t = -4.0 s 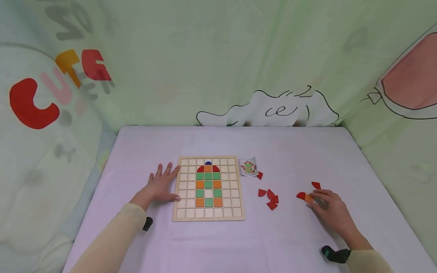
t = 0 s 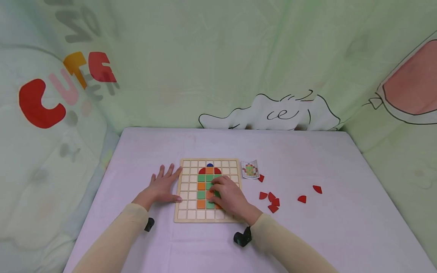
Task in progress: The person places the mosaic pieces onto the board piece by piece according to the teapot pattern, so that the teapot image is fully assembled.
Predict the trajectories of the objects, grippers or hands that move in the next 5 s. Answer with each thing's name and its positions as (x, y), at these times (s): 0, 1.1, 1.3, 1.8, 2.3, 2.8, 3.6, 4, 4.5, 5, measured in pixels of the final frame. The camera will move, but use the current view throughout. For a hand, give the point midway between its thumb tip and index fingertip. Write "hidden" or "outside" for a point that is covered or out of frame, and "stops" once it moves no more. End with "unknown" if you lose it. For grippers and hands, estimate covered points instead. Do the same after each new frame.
red quarter-circle tile: (263, 196) (263, 196) (263, 196) (261, 194) (260, 193) (259, 192) (228, 178) stops
right hand: (219, 195) (275, 185) (272, 194) (268, 197) (271, 195) (268, 194) (237, 179) (235, 178) (236, 178) (249, 175)

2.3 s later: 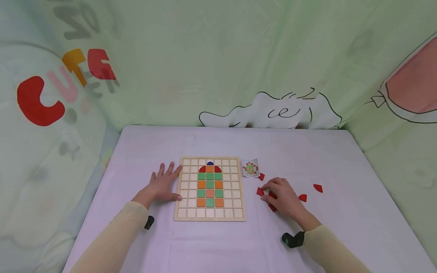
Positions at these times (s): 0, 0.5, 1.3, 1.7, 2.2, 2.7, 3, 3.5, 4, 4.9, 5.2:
red quarter-circle tile: (260, 192) (259, 191) (228, 177) stops
red quarter-circle tile: (272, 208) (272, 208) (272, 208) (272, 208) (272, 208) (272, 208) (272, 208) (272, 208) (272, 208) (269, 204) (260, 197)
right hand: (271, 194) (268, 192) (238, 178) (235, 177) (236, 177) (250, 173) (282, 173) (298, 190) (285, 201) (278, 205) (269, 198)

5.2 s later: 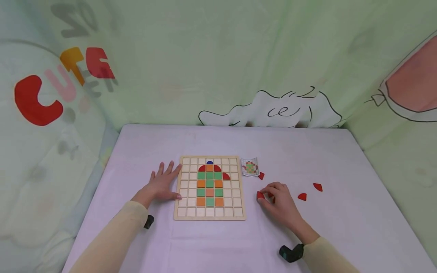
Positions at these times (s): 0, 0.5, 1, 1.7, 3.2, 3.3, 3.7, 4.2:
red quarter-circle tile: (260, 196) (237, 185) stops
red quarter-circle tile: (271, 193) (271, 193) (271, 193) (271, 193) (266, 193) (265, 193) (261, 197) (260, 196)
right hand: (269, 197) (247, 186) (244, 184) (248, 183) (276, 195) (275, 195) (270, 196) (269, 196)

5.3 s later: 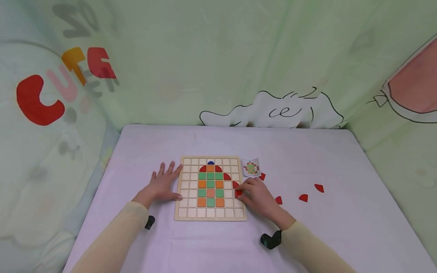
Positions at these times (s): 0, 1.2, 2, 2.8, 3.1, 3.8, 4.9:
red quarter-circle tile: (279, 200) (279, 200) hidden (278, 201) (275, 201) (270, 198) (259, 196)
right hand: (247, 194) (249, 190) (259, 190) (290, 201) (286, 201) (281, 201) (267, 195)

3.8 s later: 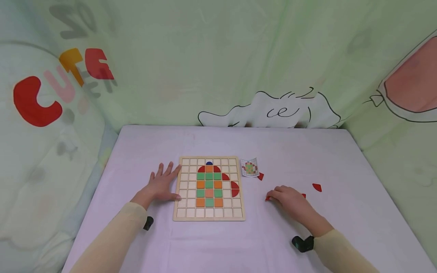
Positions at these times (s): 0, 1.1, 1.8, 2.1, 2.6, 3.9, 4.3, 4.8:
red quarter-circle tile: (268, 198) (258, 196) (255, 197) (255, 195) (255, 195) (228, 202) stops
right hand: (280, 201) (266, 195) (264, 198) (264, 197) (264, 196) (238, 204) stops

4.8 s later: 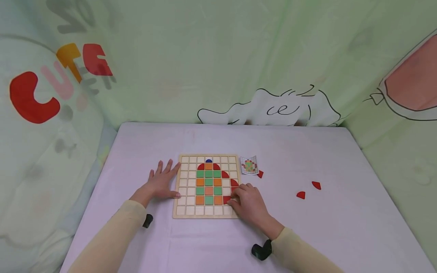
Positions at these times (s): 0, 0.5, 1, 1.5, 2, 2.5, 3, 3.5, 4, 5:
red quarter-circle tile: (260, 174) (260, 174) (260, 174) (260, 174) (261, 174) (260, 183) (257, 184) (254, 186) (230, 184) (186, 181)
right hand: (240, 200) (257, 193) (301, 194) (282, 181) (271, 176) (271, 186) (268, 185) (265, 186) (241, 185) (197, 181)

